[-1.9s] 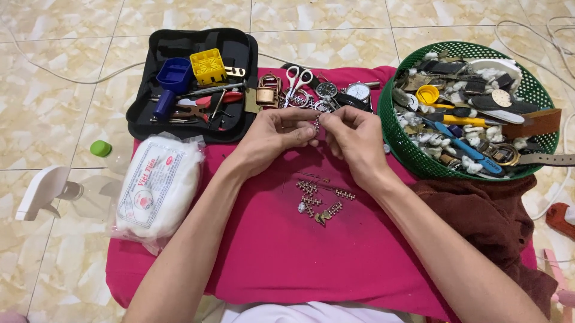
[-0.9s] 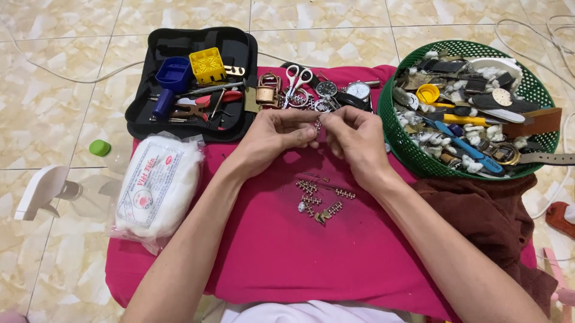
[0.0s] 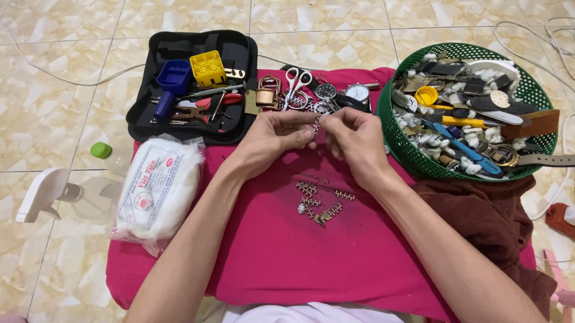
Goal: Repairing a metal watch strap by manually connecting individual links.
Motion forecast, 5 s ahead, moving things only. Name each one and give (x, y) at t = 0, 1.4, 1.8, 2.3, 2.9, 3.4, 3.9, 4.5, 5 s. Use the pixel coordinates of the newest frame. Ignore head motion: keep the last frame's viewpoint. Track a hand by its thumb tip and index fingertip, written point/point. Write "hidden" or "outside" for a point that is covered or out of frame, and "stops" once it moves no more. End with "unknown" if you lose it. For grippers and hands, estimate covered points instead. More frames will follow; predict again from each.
left hand: (311, 136)/(315, 116) (313, 138)/(317, 117) (313, 137)/(317, 116) (310, 135)/(315, 115) (303, 127)/(314, 116) (310, 131)/(315, 118) stops

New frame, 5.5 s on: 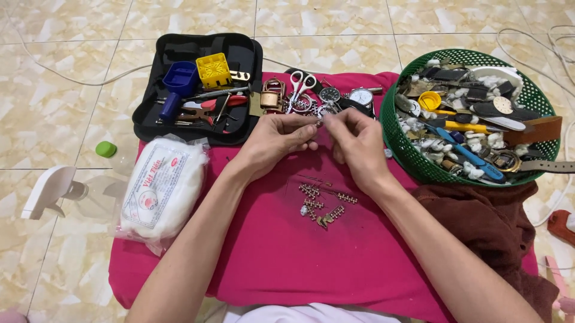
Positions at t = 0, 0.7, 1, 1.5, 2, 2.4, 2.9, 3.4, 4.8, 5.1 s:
short metal watch strap segment: (320, 123) (313, 124) (313, 128) (311, 129) (311, 130) (313, 130) stops
right hand: (327, 119)/(326, 131) (321, 124)/(321, 130) (320, 127)/(321, 131) (315, 130)/(317, 136) (313, 133)/(315, 139) (324, 122)/(322, 131) (332, 114)/(329, 125) (326, 121)/(324, 132) (322, 124)/(324, 134) (321, 124)/(322, 133)

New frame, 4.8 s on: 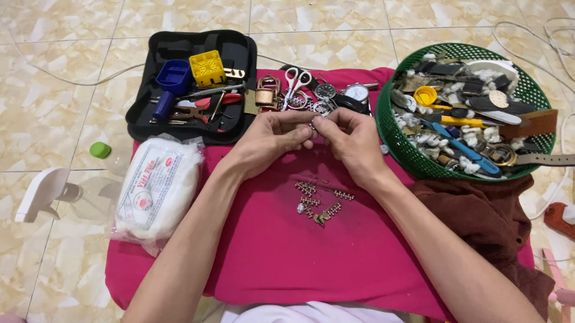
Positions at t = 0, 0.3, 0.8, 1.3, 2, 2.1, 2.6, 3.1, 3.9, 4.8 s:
right hand: (318, 121)/(320, 130) (317, 120)/(318, 130) (319, 121)/(321, 131) (322, 118)/(323, 129) (320, 119)/(321, 131) (327, 113)/(326, 125) (320, 118)/(320, 126) (320, 124)/(319, 126) stops

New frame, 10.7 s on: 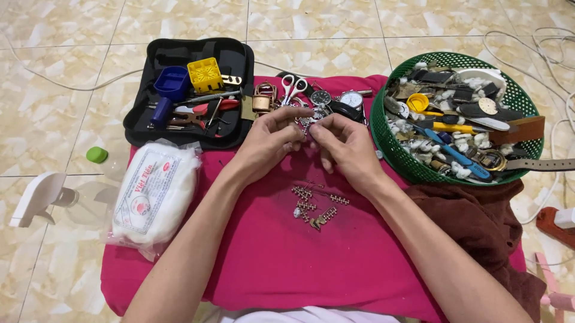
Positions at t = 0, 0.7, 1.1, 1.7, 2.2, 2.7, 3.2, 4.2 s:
left hand: (303, 133)/(312, 110) (306, 139)/(315, 115) (303, 140)/(313, 117) (303, 139)/(313, 117) (303, 134)/(310, 122) (304, 142)/(312, 129) stops

